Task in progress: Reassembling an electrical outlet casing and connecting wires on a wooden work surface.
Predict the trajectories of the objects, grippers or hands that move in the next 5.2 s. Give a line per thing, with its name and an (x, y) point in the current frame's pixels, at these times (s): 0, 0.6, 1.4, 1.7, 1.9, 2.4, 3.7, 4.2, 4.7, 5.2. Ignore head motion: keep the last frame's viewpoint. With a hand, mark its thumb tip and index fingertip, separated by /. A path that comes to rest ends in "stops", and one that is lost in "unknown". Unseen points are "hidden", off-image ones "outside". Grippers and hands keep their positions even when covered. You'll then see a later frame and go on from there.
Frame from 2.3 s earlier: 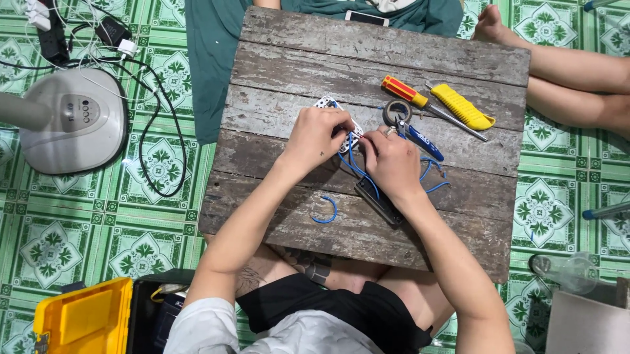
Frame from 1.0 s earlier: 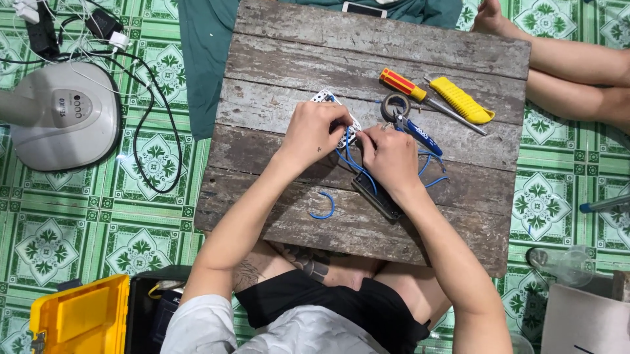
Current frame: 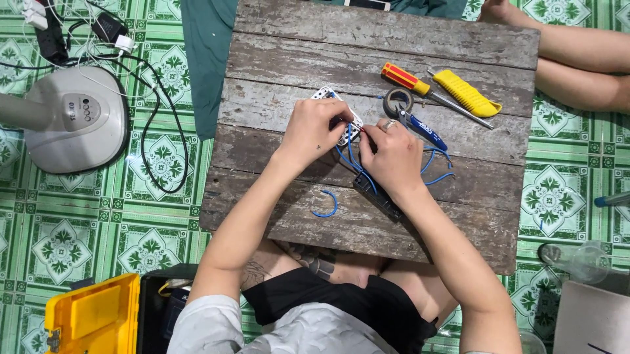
white outlet faceplate: (338, 114) (338, 114) (339, 112) (338, 113) (339, 110) (344, 110) (352, 103) (352, 95) (353, 99) (351, 101)
small red screwdriver: (358, 127) (357, 126) (358, 125) hidden hidden hidden hidden hidden (455, 111) (354, 217)
left hand: (341, 125)/(348, 123) (342, 126)/(347, 124) (341, 123)/(346, 122) (342, 123)/(347, 122) (344, 122)/(349, 121) (347, 120)/(353, 123) (342, 132)/(347, 97) (361, 127)/(363, 53) (366, 127)/(361, 66) (369, 129)/(354, 73)
right hand: (364, 133)/(365, 131) (363, 132)/(364, 134) (364, 130)/(365, 132) (364, 134)/(361, 136) (364, 131)/(362, 133) (417, 118)/(413, 109) (417, 117)/(414, 110) (445, 99)/(436, 96) (451, 102)/(450, 107) (344, 182)/(365, 197)

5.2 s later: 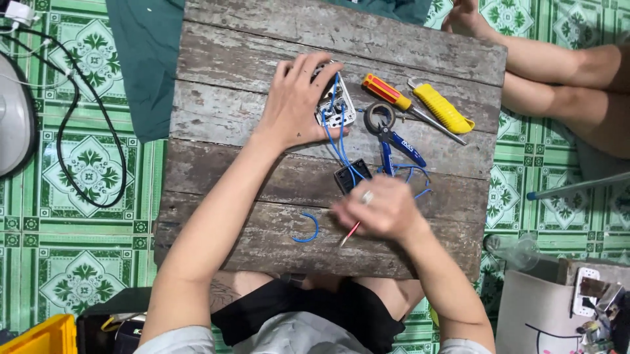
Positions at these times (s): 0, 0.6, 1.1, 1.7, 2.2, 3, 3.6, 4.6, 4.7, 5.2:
white outlet faceplate: (336, 99) (338, 100) (342, 101) (346, 100) (343, 98) (334, 87) (336, 88) (339, 110) (334, 111) (326, 123)
small red screwdriver: (349, 233) (324, 239) (394, 216) (420, 271) (314, 255) hidden hidden hidden (428, 98) (414, 105)
curved blue wire piece: (316, 228) (316, 228) (316, 228) (316, 228) (316, 228) (316, 228) (316, 228) (364, 101) (370, 86) (364, 86)
left hand: (355, 131)/(339, 67) (349, 128)/(342, 65) (346, 126)/(342, 65) (354, 120)/(350, 61) (352, 119)/(349, 62) (336, 113)/(335, 51) (341, 113)/(338, 52) (345, 130)/(349, 73) (344, 136)/(349, 73) (314, 139)/(342, 97)
right hand: (336, 195)/(360, 210) (329, 200)/(329, 198) (402, 168)/(401, 158) (415, 230)/(411, 224) (326, 237)/(320, 209) (404, 215)/(406, 210) (407, 222)/(408, 217) (398, 111)/(395, 102) (384, 95)/(379, 85) (372, 101)/(374, 90)

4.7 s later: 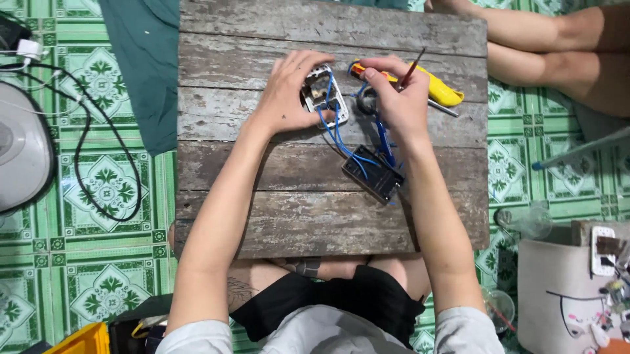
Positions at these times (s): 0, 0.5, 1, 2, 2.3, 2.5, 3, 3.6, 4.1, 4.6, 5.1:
white outlet faceplate: (324, 96) (318, 110) (321, 108) (308, 126) (319, 128) stops
small red screwdriver: (409, 72) (399, 82) (468, 72) (462, 90) (461, 85) (463, 71) (459, 65) hidden hidden (382, 111) (363, 112)
curved blue wire piece: (354, 67) (348, 69) (418, 52) (424, 107) (425, 118) stops
short blue wire piece: (408, 152) (408, 152) (408, 152) (408, 152) (408, 152) (408, 152) (399, 135) (384, 110) (347, 113) (343, 114) (329, 117)
left hand: (336, 120)/(334, 60) (309, 127)/(330, 83) (316, 130)/(331, 84) (317, 113)/(320, 102) (327, 93)/(327, 90) (392, 158)/(389, 152) (391, 157)/(391, 147) (362, 114)/(371, 106) (333, 114)/(342, 111) (337, 112)/(342, 104) (315, 71)/(321, 64)
right hand: (369, 75)/(362, 66) (358, 83)/(359, 72) (428, 61)/(426, 41) (421, 109)/(425, 98) (424, 100)/(443, 97) (443, 77)/(454, 66) (452, 71)/(454, 73) (393, 117)/(393, 106) (351, 124)/(353, 115) (342, 130)/(347, 124) (334, 129)/(335, 127)

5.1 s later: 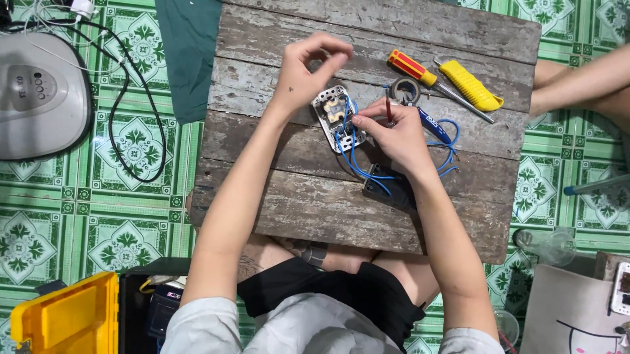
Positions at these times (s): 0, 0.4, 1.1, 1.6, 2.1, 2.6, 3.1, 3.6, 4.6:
white outlet faceplate: (339, 119) (339, 119) (342, 124) (342, 121) (342, 121) (341, 118) (342, 117) (322, 105) (322, 105)
small red screwdriver: (389, 108) (393, 106) (391, 106) (421, 98) (414, 100) (407, 100) (410, 99) (391, 80) (362, 119)
short blue wire piece: (353, 108) (364, 105) (355, 108) (341, 110) (337, 114) (334, 113) (334, 112) (330, 25) (302, 13)
left hand: (345, 60)/(352, 53) (348, 113)/(362, 94) (346, 118)/(366, 94) (345, 125)/(348, 113) (338, 125)/(345, 108) (337, 126)/(341, 103) (336, 124)/(341, 101) (331, 21)/(333, 23) (300, 10)/(302, 10)
right hand: (356, 122)/(357, 120) (361, 117)/(362, 116) (357, 117)/(358, 118) (388, 96)/(383, 101) (379, 98)/(377, 105) (375, 96)/(373, 104) (376, 95)/(374, 103) (376, 90)/(387, 68) (443, 77)/(443, 69)

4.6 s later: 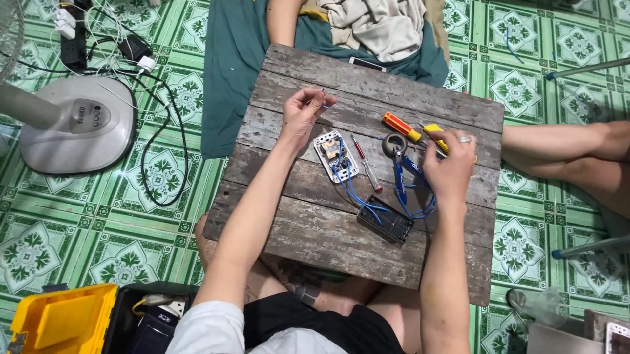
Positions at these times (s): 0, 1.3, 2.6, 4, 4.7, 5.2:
short blue wire piece: (323, 93) hidden (387, 144) (386, 141) (388, 144) (387, 146)
blue-handled wire cutters: (404, 170) (417, 137) (400, 164) stops
left hand: (322, 91)/(323, 92) (361, 119)/(359, 116) (386, 143)/(390, 138) (380, 139)/(383, 138) stops
right hand: (430, 144)/(429, 138) (421, 142)/(420, 120) (391, 167)/(397, 141) (390, 161)/(393, 144) stops

